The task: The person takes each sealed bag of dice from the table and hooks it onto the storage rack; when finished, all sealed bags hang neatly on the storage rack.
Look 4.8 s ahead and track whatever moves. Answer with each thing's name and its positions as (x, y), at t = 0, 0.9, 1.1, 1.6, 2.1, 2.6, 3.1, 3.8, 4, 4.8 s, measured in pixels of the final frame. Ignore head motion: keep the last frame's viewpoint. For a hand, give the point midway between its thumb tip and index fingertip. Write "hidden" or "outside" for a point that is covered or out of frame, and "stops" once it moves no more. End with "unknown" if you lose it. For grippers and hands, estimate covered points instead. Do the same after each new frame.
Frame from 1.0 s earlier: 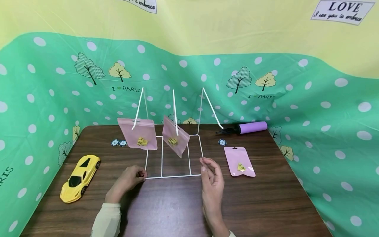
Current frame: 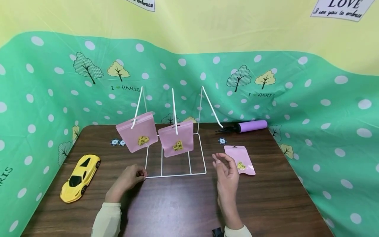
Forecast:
right hand: (224, 158) (246, 160) (249, 161) (257, 166) (266, 170) (272, 174) (270, 174) (265, 174) (264, 174) (261, 173)

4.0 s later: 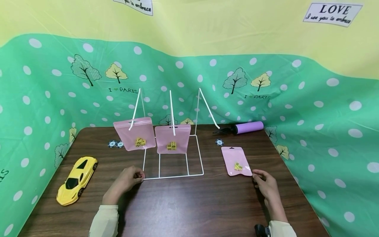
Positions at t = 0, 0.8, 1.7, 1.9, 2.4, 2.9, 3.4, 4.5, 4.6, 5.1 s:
pink sealed bag of yellow dice: (236, 161) (237, 162) (242, 158) (246, 156) (251, 152) (257, 147) (253, 145) (233, 148) (231, 148) (221, 150)
right hand: (260, 174) (258, 174) (263, 171) (267, 171) (271, 168) (276, 164) (273, 163) (254, 165) (253, 166) (244, 167)

